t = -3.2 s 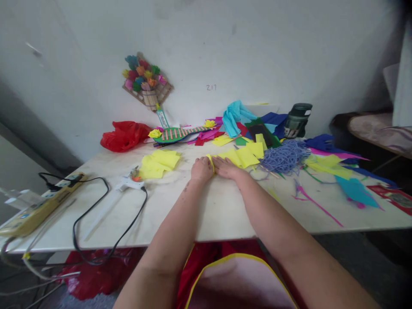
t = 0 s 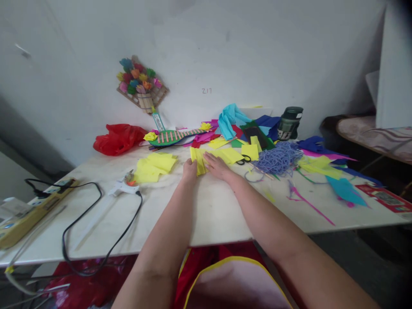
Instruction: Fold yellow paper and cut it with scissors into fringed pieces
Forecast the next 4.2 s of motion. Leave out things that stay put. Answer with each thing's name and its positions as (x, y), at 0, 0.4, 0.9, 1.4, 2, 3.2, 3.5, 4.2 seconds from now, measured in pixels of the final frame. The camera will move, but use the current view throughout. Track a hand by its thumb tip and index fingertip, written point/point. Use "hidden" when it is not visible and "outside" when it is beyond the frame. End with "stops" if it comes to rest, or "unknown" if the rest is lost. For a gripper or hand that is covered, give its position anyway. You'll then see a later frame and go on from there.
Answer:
folded yellow paper strip: (205, 158) (202, 156) (202, 157) (204, 157) (202, 157) (191, 157) stops
black-handled scissors: (242, 160) (242, 160) (242, 160) (238, 154) (239, 146) (210, 168) (207, 168) (205, 167)
right hand: (206, 165)/(202, 155) (201, 167)/(197, 157) (207, 162)/(203, 153) (240, 158)/(242, 156) (241, 153)/(241, 147) (208, 169)/(211, 174) (204, 169)/(207, 173) (202, 169)/(205, 173)

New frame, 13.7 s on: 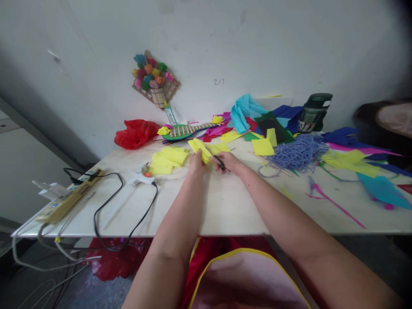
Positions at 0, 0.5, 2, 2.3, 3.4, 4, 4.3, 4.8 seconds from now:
right hand: (210, 158)/(215, 161) (210, 161)/(214, 150) (212, 156)/(217, 160) (212, 156)/(217, 160) stops

